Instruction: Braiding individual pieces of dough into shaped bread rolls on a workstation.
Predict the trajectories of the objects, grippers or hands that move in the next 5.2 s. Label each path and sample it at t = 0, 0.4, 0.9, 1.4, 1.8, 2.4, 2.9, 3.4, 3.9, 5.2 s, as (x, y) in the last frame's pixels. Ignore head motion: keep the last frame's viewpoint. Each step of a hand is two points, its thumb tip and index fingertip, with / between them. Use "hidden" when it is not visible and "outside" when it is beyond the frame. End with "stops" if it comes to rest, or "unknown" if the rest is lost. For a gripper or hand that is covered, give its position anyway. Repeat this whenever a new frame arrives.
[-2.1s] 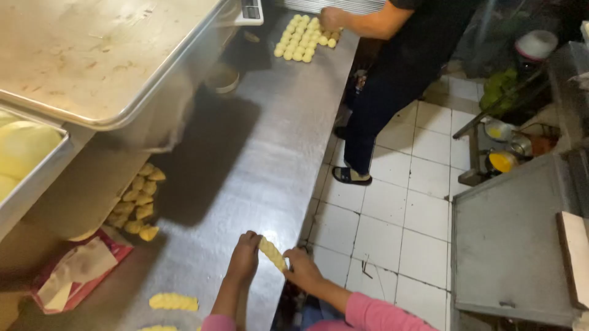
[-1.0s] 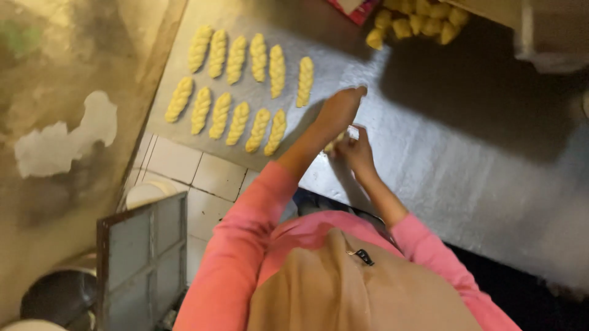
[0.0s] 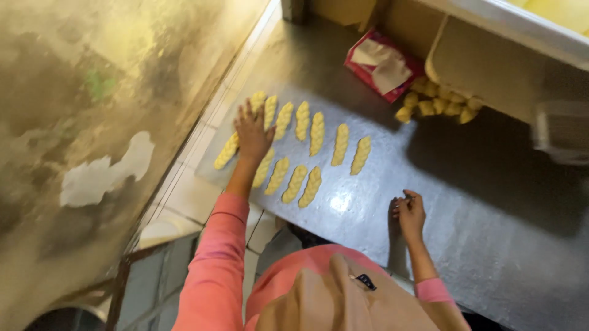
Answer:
yellow dough piece: (404, 114) (404, 114) (404, 114) (404, 114) (390, 110) hidden hidden (391, 219) hidden (364, 204)
left hand: (275, 129)/(263, 105) (282, 118)/(275, 98) (301, 123)/(285, 96) (299, 131)/(294, 99) (285, 154)/(276, 125) (387, 243)/(393, 223) (411, 271)/(424, 254) (432, 252)/(436, 233) (440, 218)/(449, 197) (356, 221)/(352, 218)
right hand: (402, 201)/(405, 192) (393, 191)/(394, 187) (388, 195)/(390, 191) (386, 156)/(395, 144) (389, 111)/(397, 101) (405, 203)/(428, 185) (408, 187)/(434, 169) (394, 256)/(406, 231) (416, 234)/(438, 208) (381, 196)/(381, 194)

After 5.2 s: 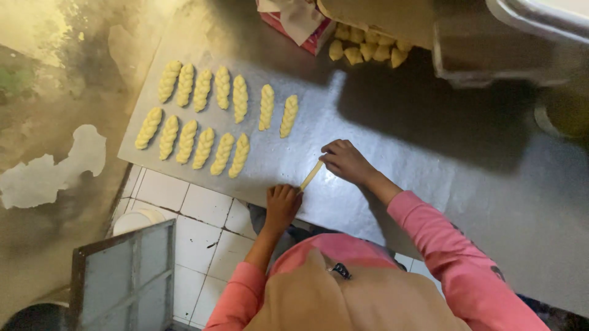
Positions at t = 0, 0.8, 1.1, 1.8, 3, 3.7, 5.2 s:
yellow dough piece: (312, 175) (309, 174) (311, 170) (324, 154) stops
yellow dough piece: (353, 55) (341, 54) (372, 137) (360, 148) (400, 176) (353, 174) (345, 160)
left hand: (304, 193)/(299, 191) (296, 203)/(297, 187) (299, 197)/(299, 185) (302, 189)/(304, 171) (365, 193)/(372, 164) (352, 152)/(356, 147) (333, 160)/(337, 136)
right hand: (324, 164)/(324, 162) (343, 64)/(339, 53) (377, 149)/(372, 132) (344, 142)/(370, 121) (381, 195)/(397, 175) (356, 191)/(354, 184) (425, 79)/(431, 69)

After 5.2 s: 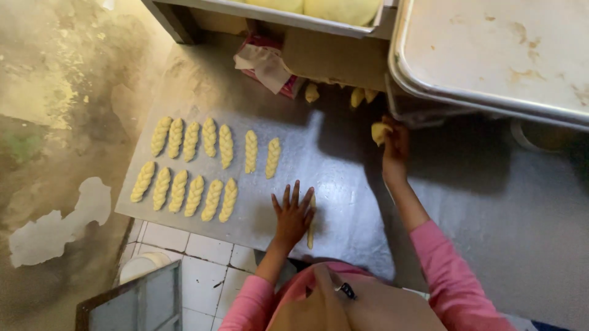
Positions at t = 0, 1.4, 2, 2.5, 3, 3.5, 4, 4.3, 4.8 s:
yellow dough piece: (299, 202) (299, 202) (299, 202) (299, 202) (299, 202) (299, 202) (299, 202) (299, 202) (301, 173)
yellow dough piece: (311, 225) (311, 225) (311, 225) (311, 225) (311, 225) (311, 225) (311, 225) (311, 225) (323, 179)
yellow dough piece: (379, 132) hidden (386, 223) (393, 194) (391, 218) (311, 218) (295, 205) stops
left hand: (314, 210)/(314, 188) (405, 209)/(411, 186) (382, 256)/(384, 221) (399, 202)/(400, 175) (373, 225)/(382, 208) (310, 231)/(304, 225) (291, 230)/(290, 222) (287, 216)/(281, 202) (283, 164)/(283, 163)
right hand: (387, 132)/(391, 123) (374, 213)/(393, 184) (367, 257)/(388, 224) (378, 209)/(404, 176) (400, 233)/(407, 216) (326, 200)/(322, 196) (302, 177)/(323, 164) (306, 209)/(316, 210) (322, 174)/(321, 178)

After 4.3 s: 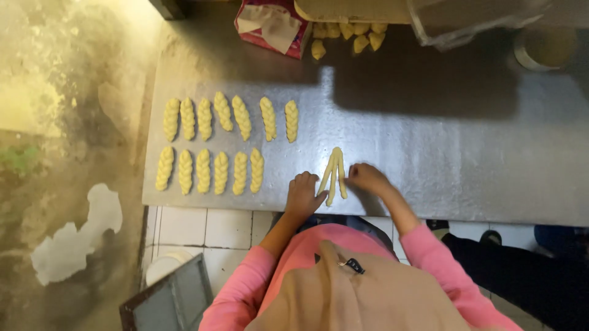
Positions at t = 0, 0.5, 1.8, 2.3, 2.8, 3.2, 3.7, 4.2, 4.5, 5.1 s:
yellow dough piece: (327, 172) (331, 148) (341, 157) (337, 159) (338, 164) (337, 167) (339, 166) (339, 168) stops
yellow dough piece: (341, 174) (357, 149) hidden hidden hidden hidden hidden hidden hidden hidden
left hand: (325, 193)/(317, 180) (315, 139)/(313, 138) (320, 167)/(323, 161) (316, 159)/(315, 153) (338, 183)/(341, 174) (346, 201)/(343, 194) (324, 172)/(321, 165) (336, 186)/(337, 181) (336, 199)/(336, 193) (334, 185)/(334, 184)
right hand: (343, 182)/(352, 181) (358, 142)/(355, 147) (339, 163)/(340, 158) (339, 165)/(338, 162) (351, 176)/(359, 163) (342, 171)/(342, 169) (327, 194)/(325, 180) (347, 181)/(352, 177) (338, 184)/(341, 179) (333, 198)/(333, 189)

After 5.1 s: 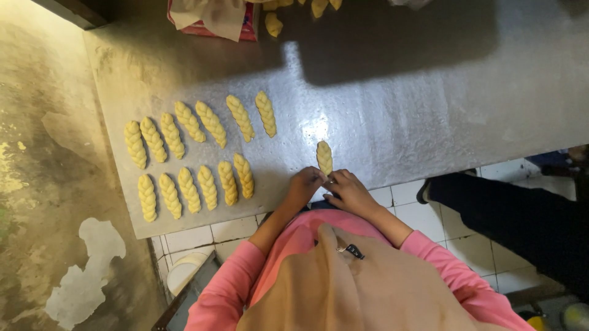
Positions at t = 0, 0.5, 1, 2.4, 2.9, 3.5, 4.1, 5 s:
yellow dough piece: (324, 159) (328, 158) (326, 159) (327, 165) (316, 158) (286, 115) (280, 114) (280, 114)
yellow dough piece: (273, 25) (273, 25) (273, 25) (273, 25) (273, 25) (273, 25) (292, 52) (316, 116)
left hand: (324, 180)/(323, 179) (329, 195)/(333, 184) (315, 181)/(318, 177) (323, 146)/(324, 141) (318, 141)/(319, 138) (258, 136)/(241, 135) (248, 155)/(247, 158) (295, 167)/(277, 154)
right hand: (326, 197)/(324, 187) (336, 178)/(339, 176) (329, 191)/(329, 186) (327, 192)/(330, 189) (317, 185)/(314, 179) (293, 107)/(287, 92) (292, 61)/(295, 50) (319, 91)/(338, 62)

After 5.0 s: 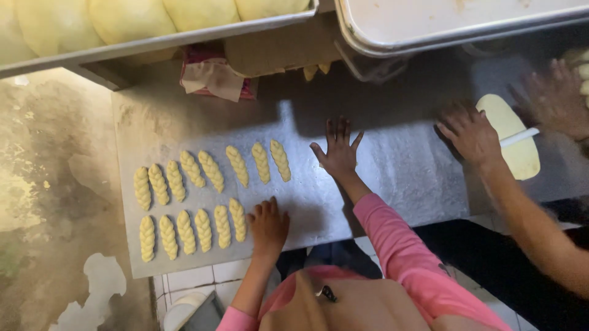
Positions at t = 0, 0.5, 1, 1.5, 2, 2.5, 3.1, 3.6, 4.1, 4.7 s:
yellow dough piece: (310, 167) (321, 201) (344, 197) (340, 208) (298, 215) (300, 219) (301, 209) stops
yellow dough piece: hidden hidden hidden (306, 73) (306, 73) (301, 85) (369, 175) (371, 185) (374, 195) (370, 208)
left hand: (288, 213)/(273, 200) (359, 212)/(357, 189) (352, 201)/(344, 173) (320, 216)/(318, 212) (298, 242)/(292, 237) (292, 250)/(290, 243) (292, 232)/(292, 225) (322, 230)/(329, 222) (361, 231)/(358, 215) (376, 185)/(367, 158)
right hand: (311, 144)/(328, 120) (322, 234)/(330, 200) (341, 218)/(354, 184) (360, 207)/(359, 203) (304, 200)/(297, 198) (303, 87)/(298, 77) (373, 169)/(369, 164) (323, 202)/(329, 173) (341, 215)/(345, 186) (350, 202)/(353, 161)

